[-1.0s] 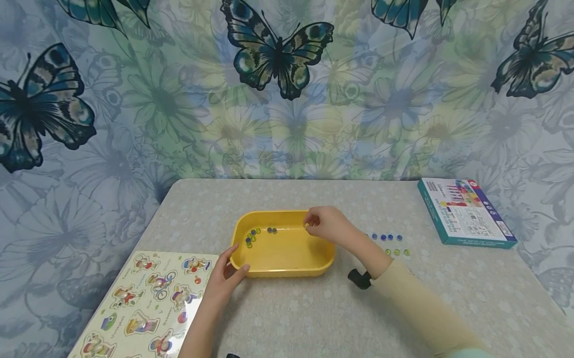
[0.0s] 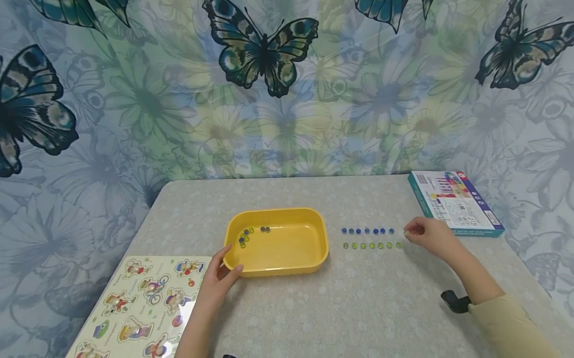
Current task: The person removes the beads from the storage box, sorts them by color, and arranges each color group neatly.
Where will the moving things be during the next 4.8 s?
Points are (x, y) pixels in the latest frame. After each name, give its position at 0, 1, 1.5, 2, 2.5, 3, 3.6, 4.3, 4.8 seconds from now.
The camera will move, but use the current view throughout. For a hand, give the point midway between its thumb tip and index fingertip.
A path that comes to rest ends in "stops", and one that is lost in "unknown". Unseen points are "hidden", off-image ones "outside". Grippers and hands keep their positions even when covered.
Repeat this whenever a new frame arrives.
green glass bead: (406, 233) (407, 245) stops
right hand: (397, 233) (399, 247) (389, 231) (342, 221) (283, 227) (258, 231) (262, 230) (268, 232) (294, 217)

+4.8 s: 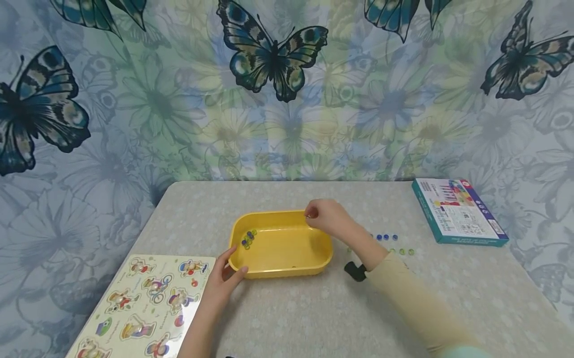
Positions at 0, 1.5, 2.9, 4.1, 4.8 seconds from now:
green glass bead: (247, 248) (247, 248) (247, 248) (251, 244) (335, 235)
right hand: (299, 220) (394, 228) (243, 242) (245, 247) (325, 238)

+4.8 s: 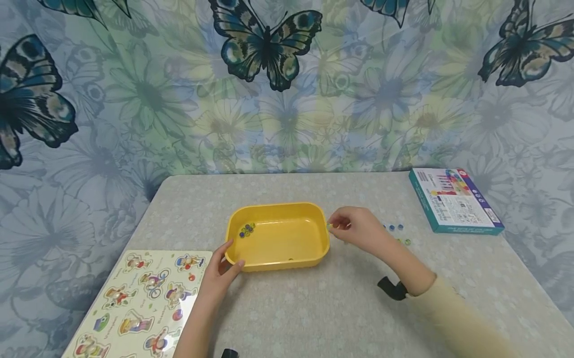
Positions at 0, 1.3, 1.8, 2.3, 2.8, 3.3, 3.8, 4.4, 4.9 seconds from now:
green glass bead: (331, 227) (347, 252) stops
green glass bead: (247, 235) (247, 235) (247, 235) (247, 235) (247, 235) (248, 235) (249, 235) (306, 226) (356, 247)
right hand: (321, 230) (340, 254) (319, 225) (263, 229) (240, 235) (241, 236) (246, 241) (298, 229) (350, 249)

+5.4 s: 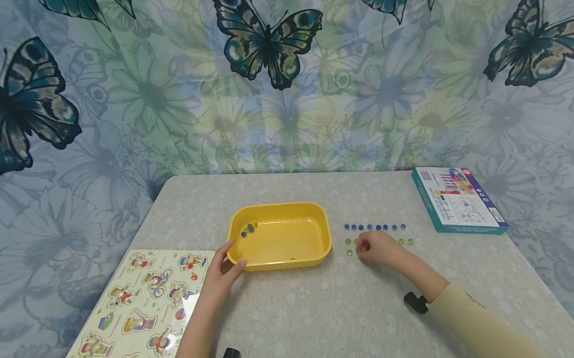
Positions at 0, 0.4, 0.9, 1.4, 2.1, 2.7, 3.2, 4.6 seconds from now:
blue glass bead: (251, 230) (251, 230) (251, 230) (251, 230) (251, 230) (251, 230) (263, 236) (411, 227)
right hand: (352, 254) (352, 253) (347, 230) (288, 224) (246, 230) (246, 234) (258, 236) (403, 229)

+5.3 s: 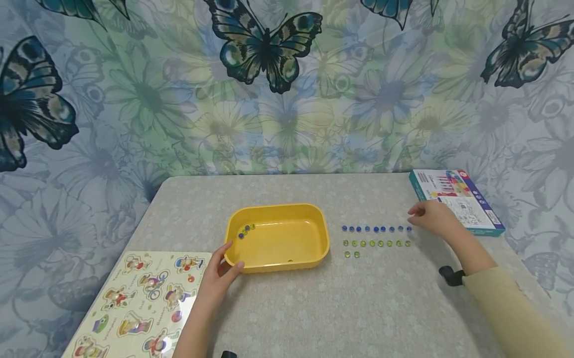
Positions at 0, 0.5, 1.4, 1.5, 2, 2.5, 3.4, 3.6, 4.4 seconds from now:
blue glass bead: (241, 236) (241, 236) (241, 236) (241, 236) (241, 236) (266, 230) (321, 218) (340, 224) (344, 235)
right hand: (400, 218) (363, 206) (244, 229) (240, 231) (233, 232) (236, 240) (312, 223) (333, 226) (337, 236)

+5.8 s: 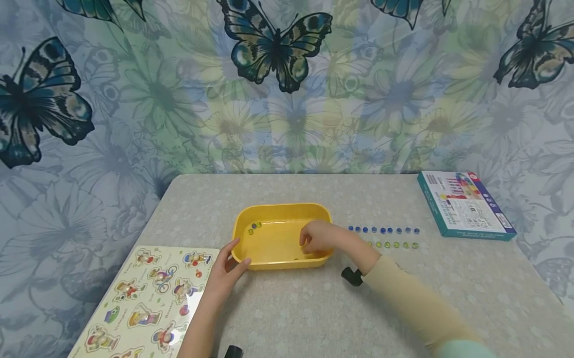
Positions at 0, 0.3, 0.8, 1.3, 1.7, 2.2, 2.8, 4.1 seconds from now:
green glass bead: (296, 259) (296, 259) (301, 252) (306, 245) (346, 228) (374, 243) (372, 255) (372, 256)
right hand: (296, 249) (292, 258) (282, 260) (300, 245) (340, 230) (368, 244) (365, 255) (256, 230)

